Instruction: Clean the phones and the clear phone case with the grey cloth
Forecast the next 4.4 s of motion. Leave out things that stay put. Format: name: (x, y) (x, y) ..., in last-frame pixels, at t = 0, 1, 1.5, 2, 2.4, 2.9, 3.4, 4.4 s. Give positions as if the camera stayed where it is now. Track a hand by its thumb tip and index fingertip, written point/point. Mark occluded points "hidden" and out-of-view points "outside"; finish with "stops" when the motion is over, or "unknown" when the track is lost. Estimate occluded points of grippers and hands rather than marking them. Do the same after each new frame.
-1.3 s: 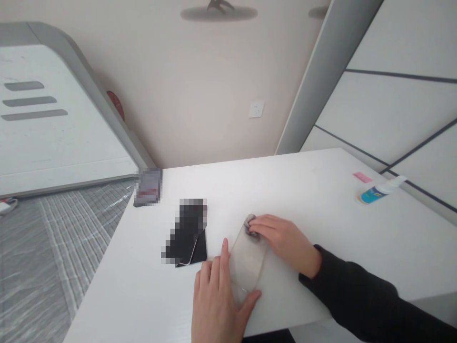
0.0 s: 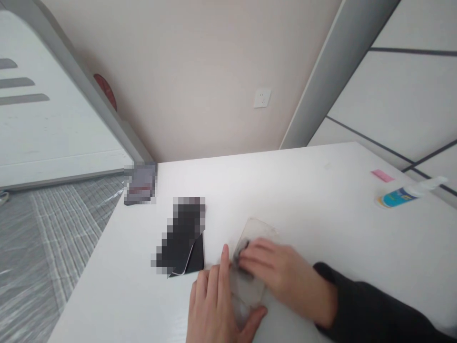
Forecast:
grey cloth: (242, 259) (246, 240) (247, 235) (249, 230) (238, 286) (238, 280) (250, 267) (247, 235)
clear phone case: (251, 262) hidden hidden (249, 259) (250, 250) (253, 248) (251, 258) (247, 266)
right hand: (246, 261)/(240, 266) (258, 258)/(240, 257) unknown

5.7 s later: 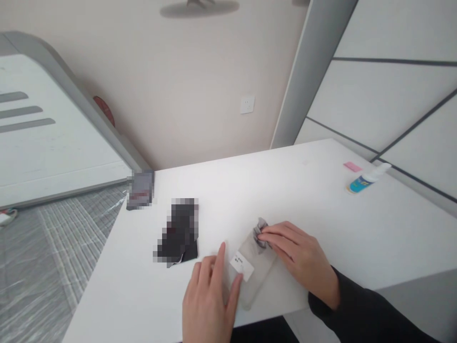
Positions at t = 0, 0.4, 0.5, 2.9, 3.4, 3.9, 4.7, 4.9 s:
grey cloth: (260, 235) (240, 273) (250, 249) (238, 284) (266, 237) (263, 287) (271, 237) (277, 234)
clear phone case: (251, 267) (255, 255) (249, 274) hidden (247, 270) (259, 311) (247, 272) (259, 272)
left hand: (233, 275)/(223, 246) (245, 299)/(226, 255) (244, 299)/(223, 255) unknown
right hand: (272, 237)/(259, 239) (248, 268)/(240, 274) (255, 263)/(243, 267) (252, 280)/(246, 283) (271, 253)/(256, 255) (287, 338)/(265, 330) (285, 236)/(273, 242) (288, 236)/(274, 240)

